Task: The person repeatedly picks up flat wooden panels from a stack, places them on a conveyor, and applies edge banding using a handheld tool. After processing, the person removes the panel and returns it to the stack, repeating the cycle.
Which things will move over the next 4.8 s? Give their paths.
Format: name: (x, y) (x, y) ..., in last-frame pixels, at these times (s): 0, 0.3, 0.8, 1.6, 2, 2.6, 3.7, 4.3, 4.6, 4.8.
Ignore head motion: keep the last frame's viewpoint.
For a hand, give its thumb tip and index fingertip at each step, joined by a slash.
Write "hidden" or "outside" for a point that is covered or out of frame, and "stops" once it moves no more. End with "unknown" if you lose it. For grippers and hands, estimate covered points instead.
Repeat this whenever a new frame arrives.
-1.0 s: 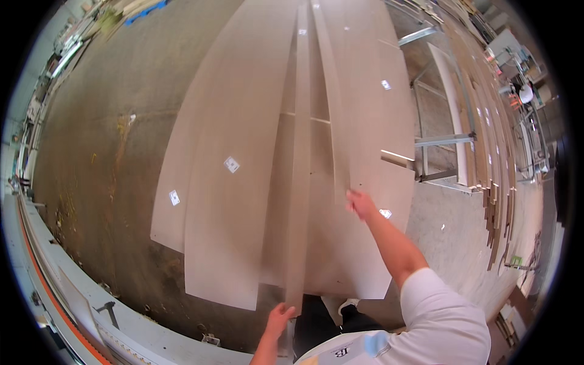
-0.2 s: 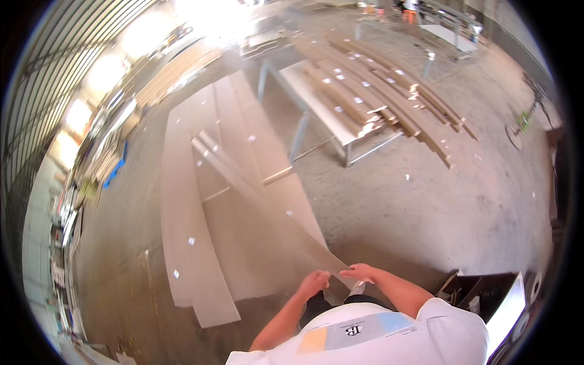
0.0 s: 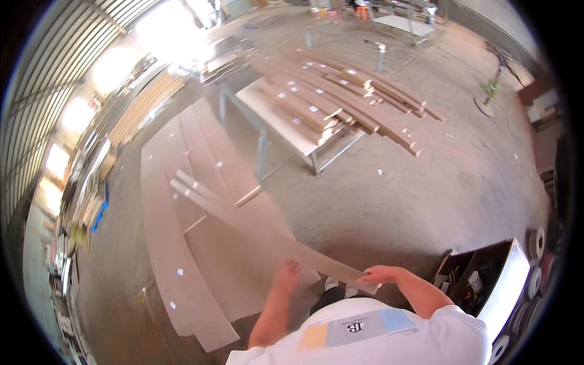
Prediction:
pair of long narrow wooden strips: (260, 233) (297, 240) (321, 190) (368, 93) (368, 74) (353, 64) (309, 66) stops
left hand: (283, 257)/(293, 259) (273, 232)/(283, 228) (305, 181)/(318, 179) (367, 89)/(372, 93) (359, 70)/(361, 72) (376, 87)/(376, 88) (363, 188)/(359, 189) (378, 292)/(378, 291) (381, 307)/(381, 307) (375, 314)/(374, 313)
right hand: (359, 282)/(363, 281) (416, 273)/(419, 268) (441, 226)/(443, 213) (455, 157)/(460, 147) (434, 104)/(438, 98) (401, 99)/(406, 92) (384, 130)/(382, 130) (381, 186)/(385, 188) (377, 219)/(376, 221) (359, 235)/(361, 235)

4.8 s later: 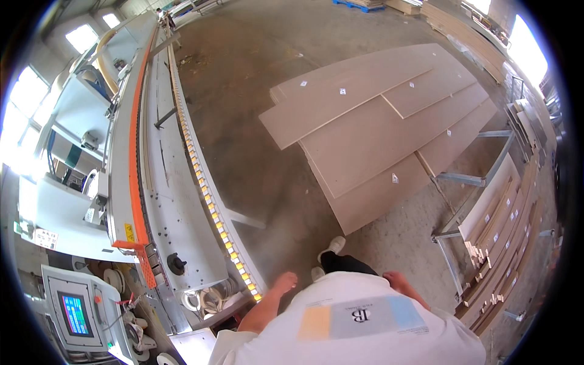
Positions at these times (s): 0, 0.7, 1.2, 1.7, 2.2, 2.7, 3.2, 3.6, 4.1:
wide beige wooden panel: (349, 90) (349, 90) (346, 94) (354, 97) (364, 91) (392, 113) (382, 122) (366, 146) (312, 206)
left hand: (295, 285)/(295, 284) (265, 200)/(266, 202) (266, 129)/(261, 124) (270, 149)/(268, 146) (285, 152)/(278, 145) (332, 198)/(331, 190) (330, 186)/(330, 189) (311, 210)/(310, 209) (227, 291)/(229, 289)
right hand: (383, 278)/(382, 279) (358, 215)/(357, 217) (333, 225)/(334, 229) (319, 184)/(322, 190) (300, 145)/(307, 157) (340, 175)/(343, 186) (355, 184)/(350, 184) (342, 207)/(336, 208) (343, 223)/(339, 227)

